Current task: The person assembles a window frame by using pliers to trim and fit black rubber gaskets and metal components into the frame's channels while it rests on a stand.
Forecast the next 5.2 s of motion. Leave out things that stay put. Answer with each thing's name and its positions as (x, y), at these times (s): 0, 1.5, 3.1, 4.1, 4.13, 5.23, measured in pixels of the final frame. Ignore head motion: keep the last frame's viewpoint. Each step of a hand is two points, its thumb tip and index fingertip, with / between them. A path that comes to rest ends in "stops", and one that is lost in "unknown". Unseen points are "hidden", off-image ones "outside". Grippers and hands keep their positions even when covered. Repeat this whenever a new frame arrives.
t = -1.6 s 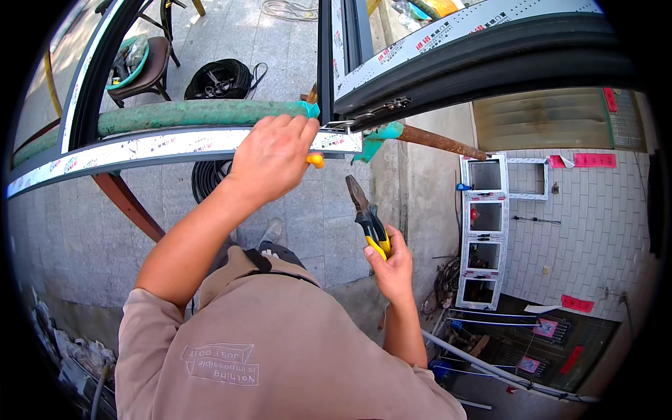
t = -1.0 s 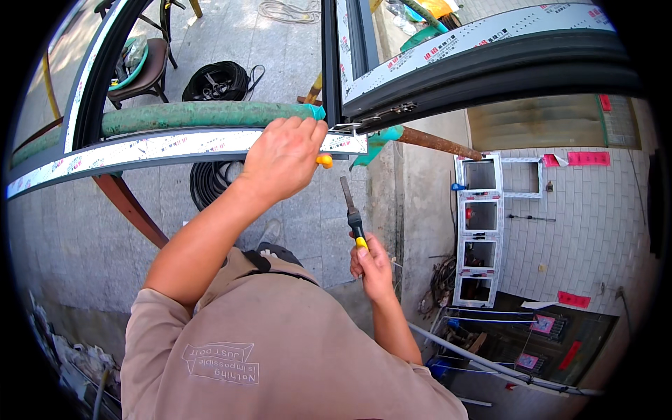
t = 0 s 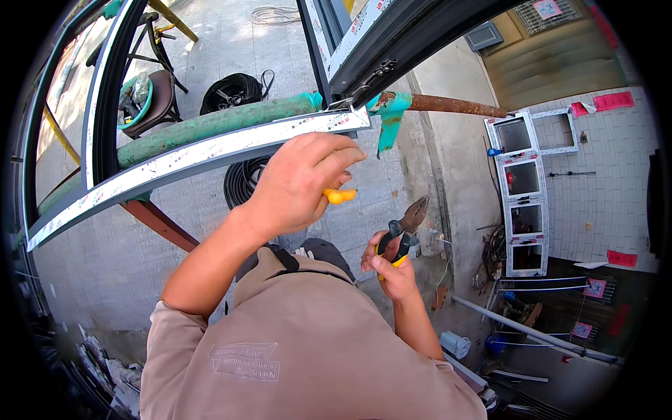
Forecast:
pliers with yellow and black handles: (402, 232) (360, 207) (306, 207) (303, 130) (302, 130) (298, 116)
yellow T-handle hex key: (338, 195) (349, 237) (279, 241) (263, 103) (263, 103) (269, 76)
left hand: (343, 180)/(361, 154) (369, 219)/(351, 189) (285, 229)/(284, 211) (262, 112)/(272, 104) (263, 111)/(273, 103) (275, 90)/(274, 88)
right hand: (371, 259)/(373, 242) (369, 245)/(362, 221) (313, 240)/(315, 239) (291, 170)/(282, 191) (290, 169)/(282, 191) (282, 145)/(271, 166)

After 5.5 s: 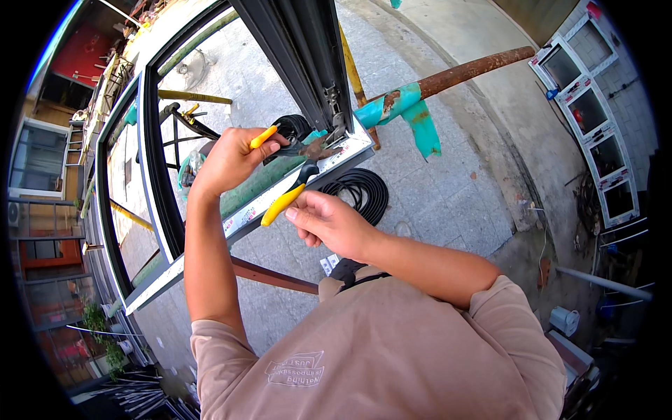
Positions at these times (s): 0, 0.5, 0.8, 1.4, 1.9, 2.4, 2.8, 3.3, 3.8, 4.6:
pliers with yellow and black handles: (300, 162) (307, 167) (313, 160) (324, 155) (315, 157) (320, 160) (322, 159) (320, 159) (314, 159) (314, 159)
yellow T-handle hex key: (264, 136) (270, 147) (280, 140) (291, 133) (280, 136) (288, 138) (289, 138) (287, 138) (278, 138) (276, 139)
left hand: (277, 148)/(279, 144) (287, 153)/(294, 153) (295, 148)/(302, 149) (300, 144)/(305, 140) (295, 148)/(301, 146) (299, 148)/(305, 145) (300, 148)/(306, 144) (299, 148)/(304, 145) (293, 148)/(298, 147) (291, 149)/(296, 148)
right hand: (289, 213)/(289, 222) (212, 327)/(197, 327) unknown

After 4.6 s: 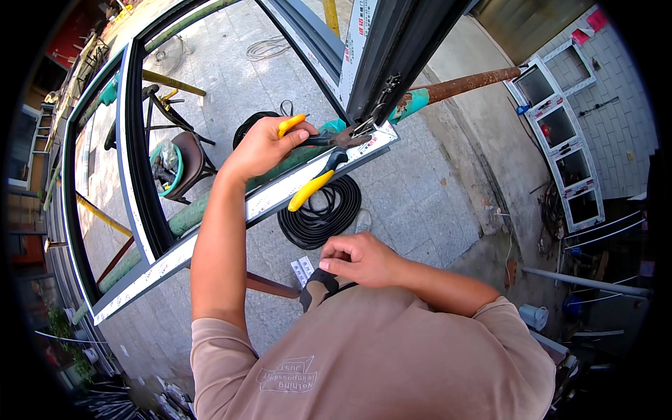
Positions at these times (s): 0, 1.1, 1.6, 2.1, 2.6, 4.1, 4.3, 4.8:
pliers with yellow and black handles: (330, 149) (331, 150) (331, 150) (318, 152) (290, 153) (488, 302) (487, 313) (482, 322)
yellow T-handle hex key: (291, 124) (291, 125) (290, 124) (277, 123) (254, 121) (511, 278) (511, 290) (507, 302)
left hand: (307, 136)/(310, 136) (308, 134)/(312, 136) (307, 133)/(310, 134) (297, 135)/(300, 138) (274, 131)/(274, 132) (503, 291)/(499, 287) (503, 302)/(499, 298) (499, 313)/(494, 310)
right hand: (322, 267)/(327, 263) (321, 267)/(325, 263) (331, 248)/(335, 244) (352, 242)/(355, 237) (380, 252)/(382, 249) (466, 334)/(462, 332) (465, 339)/(460, 336) (466, 338)/(460, 337)

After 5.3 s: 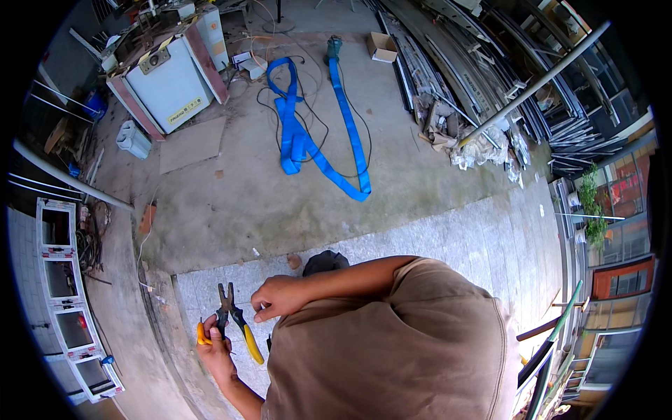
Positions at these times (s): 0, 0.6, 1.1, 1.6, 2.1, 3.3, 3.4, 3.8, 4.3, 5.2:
pliers with yellow and black handles: (230, 315) (240, 306) (236, 308) (237, 311) (239, 312) (239, 312) (238, 312) (239, 313) (240, 313) (237, 318)
yellow T-handle hex key: (202, 334) (213, 326) (211, 331) (216, 336) stops
left hand: (212, 326)/(213, 319) (223, 318)/(224, 310) (221, 323)/(221, 315) (225, 327)/(224, 319) stops
right hand: (259, 323)/(262, 312) (267, 325)/(260, 312) (267, 330)/(260, 315) (270, 334)/(268, 313) stops

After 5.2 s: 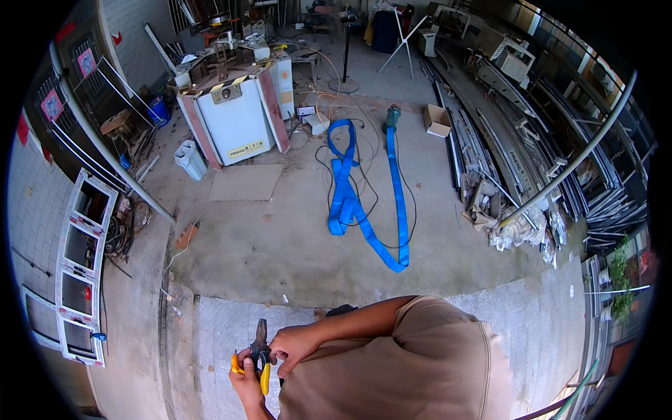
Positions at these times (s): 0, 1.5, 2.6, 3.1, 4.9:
pliers with yellow and black handles: (259, 352) (259, 355) outside outside outside
yellow T-handle hex key: (235, 363) (244, 376) outside outside outside
left hand: (247, 356)/(249, 351) (258, 366)/(251, 360) outside outside outside
right hand: (285, 378)/(278, 362) (285, 378)/(287, 365) outside outside outside

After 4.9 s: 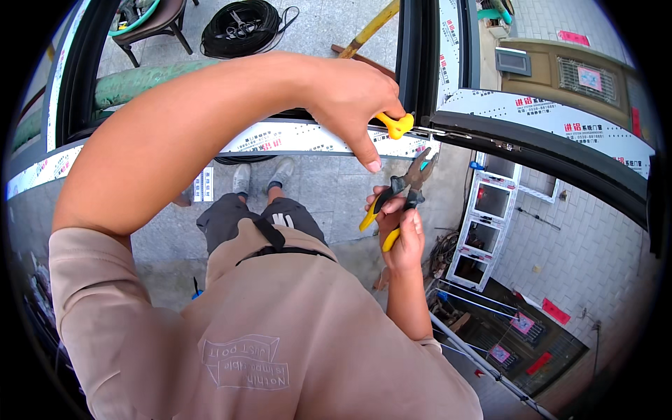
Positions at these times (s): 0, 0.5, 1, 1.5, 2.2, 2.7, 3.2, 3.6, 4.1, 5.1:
yellow T-handle hex key: (397, 125) (392, 125) (390, 123) (388, 126) (388, 123) (388, 123) (390, 127) (393, 125) (389, 123) (382, 101)
left hand: (364, 164)/(384, 121) (361, 164)/(383, 121) (361, 162)/(387, 119) (357, 164)/(389, 122) (356, 164)/(407, 126) (357, 166)/(407, 126) (355, 163)/(405, 125) (359, 165)/(407, 125) (357, 163)/(381, 122) (373, 129)/(373, 123)

